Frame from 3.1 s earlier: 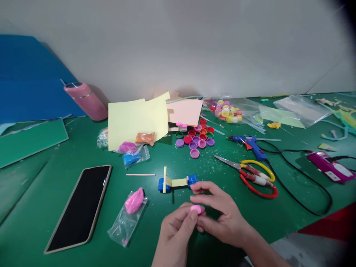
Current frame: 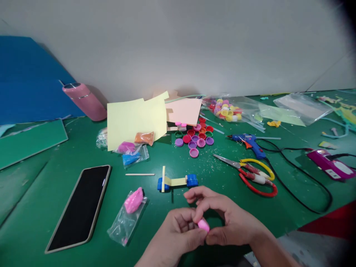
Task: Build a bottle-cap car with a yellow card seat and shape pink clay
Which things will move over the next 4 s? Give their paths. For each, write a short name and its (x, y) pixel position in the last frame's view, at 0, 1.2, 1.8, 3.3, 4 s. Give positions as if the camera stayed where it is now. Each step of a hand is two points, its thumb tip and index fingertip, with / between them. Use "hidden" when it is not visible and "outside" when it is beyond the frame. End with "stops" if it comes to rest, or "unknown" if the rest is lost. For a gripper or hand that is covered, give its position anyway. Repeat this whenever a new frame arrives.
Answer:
small pink clay piece: (204, 225) (198, 209) stops
left hand: (212, 232)/(208, 232) (197, 208)/(200, 215) (203, 212)/(205, 208) (201, 206)/(202, 216) (202, 207)/(203, 215)
right hand: (206, 248)/(195, 226) (197, 216)/(189, 208) (205, 212)/(195, 198) (198, 215)/(192, 205) (200, 216)/(193, 206)

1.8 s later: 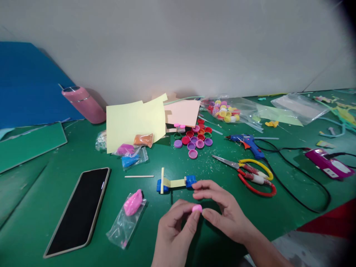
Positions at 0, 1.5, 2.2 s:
left hand: (202, 213)/(204, 209) (199, 207)/(201, 217) (201, 208)/(202, 216)
right hand: (204, 213)/(194, 199) (197, 216)/(191, 206) (199, 217)/(192, 207)

